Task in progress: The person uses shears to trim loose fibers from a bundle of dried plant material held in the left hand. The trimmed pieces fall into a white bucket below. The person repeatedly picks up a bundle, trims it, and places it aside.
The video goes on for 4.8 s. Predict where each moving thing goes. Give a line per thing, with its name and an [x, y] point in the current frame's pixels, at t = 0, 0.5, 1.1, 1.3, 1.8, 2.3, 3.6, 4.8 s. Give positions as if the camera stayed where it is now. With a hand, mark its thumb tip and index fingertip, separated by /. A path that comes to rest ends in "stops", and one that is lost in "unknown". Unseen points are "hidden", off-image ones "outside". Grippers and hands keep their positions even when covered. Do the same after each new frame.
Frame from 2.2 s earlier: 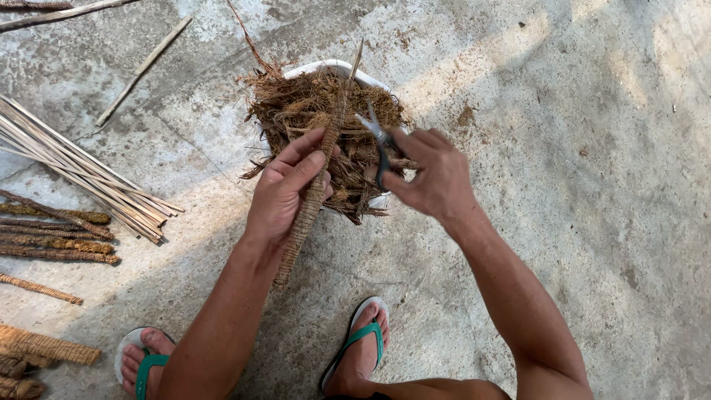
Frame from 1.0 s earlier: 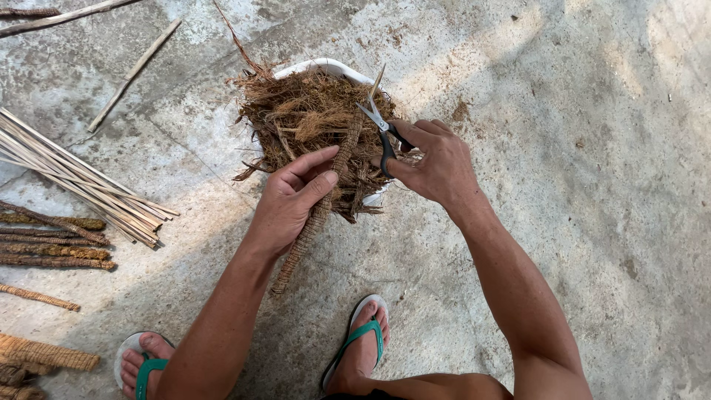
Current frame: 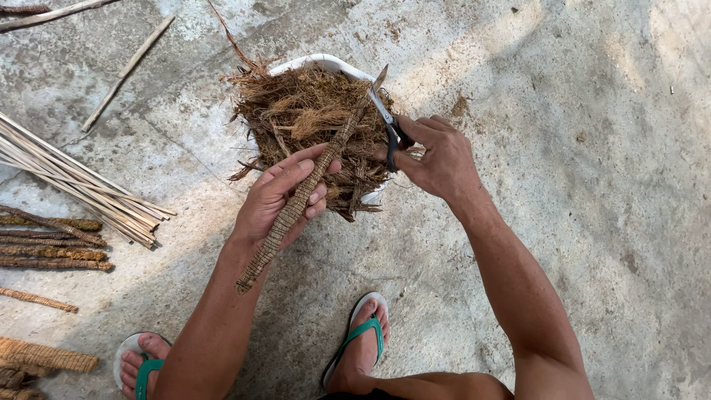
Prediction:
black-handled scissors: [391, 126] [383, 132] [389, 127] [380, 129] [379, 132] [378, 127] [374, 137] [359, 166]
thick fiber-wrapped stake with pale tip: [313, 180] [307, 179] [306, 179] [310, 180] [309, 180] [313, 181] [306, 186] outside
left hand: [305, 163]/[324, 144] [298, 161]/[322, 143] [298, 166]/[316, 138] [301, 168]/[319, 140] [302, 169]/[316, 138] [306, 172]/[322, 142] [303, 162]/[320, 143] outside
right hand: [383, 157]/[396, 130] [373, 169]/[390, 126] [375, 161]/[394, 124] [370, 167]/[388, 123] [369, 171]/[383, 125] [372, 164]/[384, 122] [374, 156]/[380, 129] [353, 195]/[358, 159]

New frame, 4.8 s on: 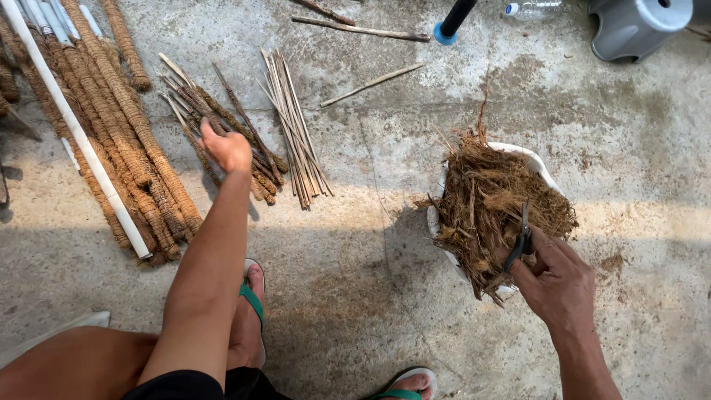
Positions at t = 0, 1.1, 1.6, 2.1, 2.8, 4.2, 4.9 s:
black-handled scissors: [523, 237] [510, 228] [504, 226] [503, 227] [542, 215] [566, 208] [571, 208]
thick fiber-wrapped stake with pale tip: [211, 117] [316, 126] stops
thin fiber-wrapped stake with dark tip: [251, 128] [251, 128] [254, 124] [235, 128] [437, 158] [480, 211] [478, 211]
left hand: [232, 141]/[206, 120] [263, 123]/[234, 108] [252, 106]/[235, 95] [237, 104]/[214, 96] [452, 134]/[479, 143] [490, 212]/[494, 195] [497, 217]/[504, 194]
right hand: [503, 256]/[524, 231] [495, 245]/[512, 225] [495, 246]/[503, 225] [492, 250]/[503, 227] [532, 236]/[557, 206] [549, 232]/[583, 208] [556, 234]/[590, 212]

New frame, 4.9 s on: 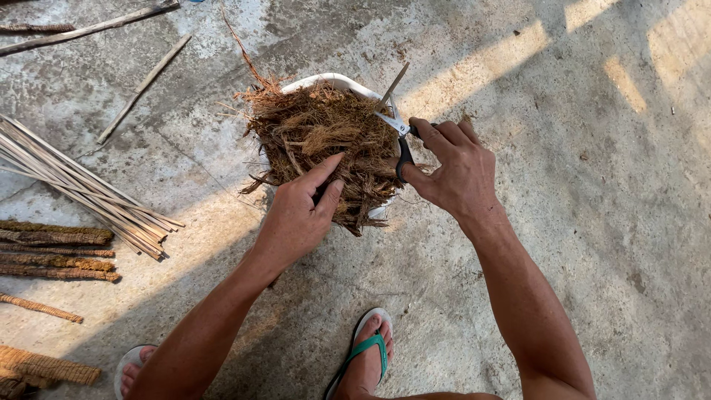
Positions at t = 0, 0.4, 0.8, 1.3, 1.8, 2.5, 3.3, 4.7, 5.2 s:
black-handled scissors: [403, 132] [400, 142] [402, 137] [390, 141] [386, 146] [389, 137] [374, 170] [372, 165] [370, 163]
thin fiber-wrapped stake with dark tip: [332, 181] [329, 188] [329, 185] [329, 179] [332, 181] [339, 182] [329, 168] [337, 163] [341, 159]
left hand: [342, 187]/[338, 157] [338, 192]/[341, 163] [335, 191]/[337, 162] [337, 188]/[335, 151] [332, 197]/[333, 164] [337, 195]/[343, 158] [325, 172]/[332, 149] [335, 183]/[337, 153] [335, 189]/[342, 150]
right hand: [405, 163]/[419, 127] [408, 165]/[409, 131] [407, 164]/[414, 133] [393, 163]/[400, 132] [393, 170]/[398, 141] [395, 165]/[402, 132] [374, 198]/[378, 155] [379, 179]/[379, 156] [382, 187]/[378, 152]

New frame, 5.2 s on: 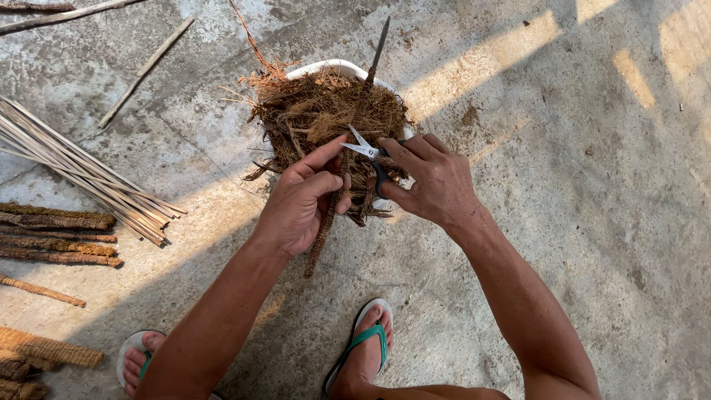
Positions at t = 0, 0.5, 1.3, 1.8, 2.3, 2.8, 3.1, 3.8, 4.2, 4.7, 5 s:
black-handled scissors: [375, 156] [378, 158] [385, 144] [394, 135] [401, 133] [376, 157] [380, 149] [370, 172] [370, 169] [367, 188] [366, 185]
thin fiber-wrapped stake with dark tip: [347, 150] [344, 148] [348, 149] [350, 152] [352, 152] [349, 148] [349, 146] [345, 138] [345, 139] [328, 135] [328, 135]
left hand: [340, 180]/[348, 141] [336, 177]/[340, 139] [346, 188]/[344, 144] [344, 186]/[347, 145] [347, 188]/[350, 147] [336, 178]/[347, 143] [333, 175]/[347, 141] [330, 169]/[341, 142] [330, 167]/[342, 137] [322, 162]/[334, 131] [320, 157]/[336, 131]
right hand: [387, 180]/[384, 144] [391, 182]/[387, 145] [391, 162]/[395, 135] [398, 164]/[406, 127] [403, 153]/[410, 126] [389, 178]/[390, 145] [390, 170]/[391, 141] [375, 195]/[376, 158] [377, 190]/[376, 158] [372, 212]/[367, 175] [376, 200]/[368, 172]

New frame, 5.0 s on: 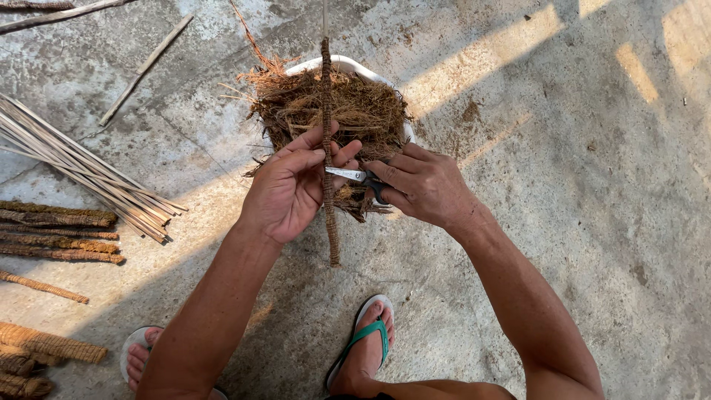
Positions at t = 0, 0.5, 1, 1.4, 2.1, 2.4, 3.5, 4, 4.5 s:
black-handled scissors: [366, 179] [371, 169] [374, 156] [366, 158] [387, 135] [376, 141] [360, 161] [379, 141] [387, 135]
thin fiber-wrapped stake with dark tip: [327, 129] [309, 123] [219, 131] [206, 164] [219, 162] [223, 182] [226, 202] [227, 184] [230, 179]
left hand: [318, 151]/[334, 125] [315, 148]/[322, 125] [305, 143]/[295, 127] [309, 149]/[297, 137] [296, 147]/[281, 136] [312, 155]/[298, 145] [324, 157]/[312, 149] [312, 151]/[298, 145] [305, 149]/[291, 143]
right hand: [376, 194]/[368, 166] [381, 182]/[376, 160] [371, 182]/[382, 148] [373, 178]/[375, 151] [374, 169]/[397, 134] [374, 170]/[390, 137] [366, 182]/[369, 155] [372, 167]/[383, 138] [384, 162]/[393, 137]

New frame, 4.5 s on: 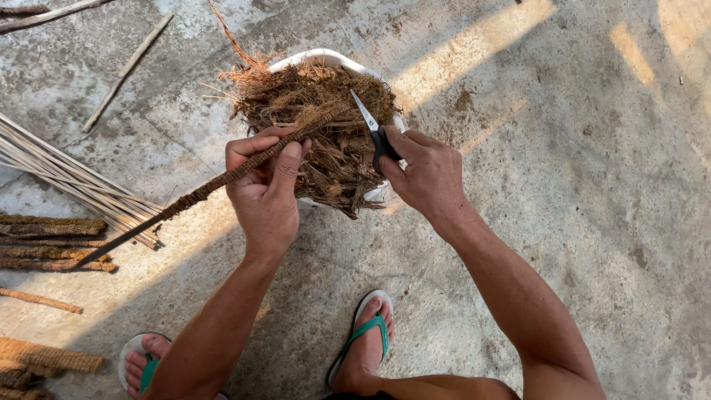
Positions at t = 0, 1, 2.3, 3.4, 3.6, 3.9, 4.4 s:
black-handled scissors: [377, 131] [385, 122] [392, 112] [392, 113] [400, 112] [383, 119] [376, 123]
thin fiber-wrapped stake with dark tip: [217, 183] [218, 181] [216, 169] [221, 165] [219, 165] [214, 191] [216, 198]
left hand: [292, 150]/[278, 144] [284, 147]/[269, 145] [272, 142]/[263, 148] [268, 139]/[266, 152] [267, 139]/[264, 147] [282, 148]/[272, 155] [288, 152]/[278, 157]
right hand: [374, 159]/[383, 133] [371, 155]/[398, 117] [373, 150]/[404, 117] [377, 147]/[398, 119] [381, 142]/[400, 117] [374, 150]/[398, 118] [372, 154]/[391, 123]

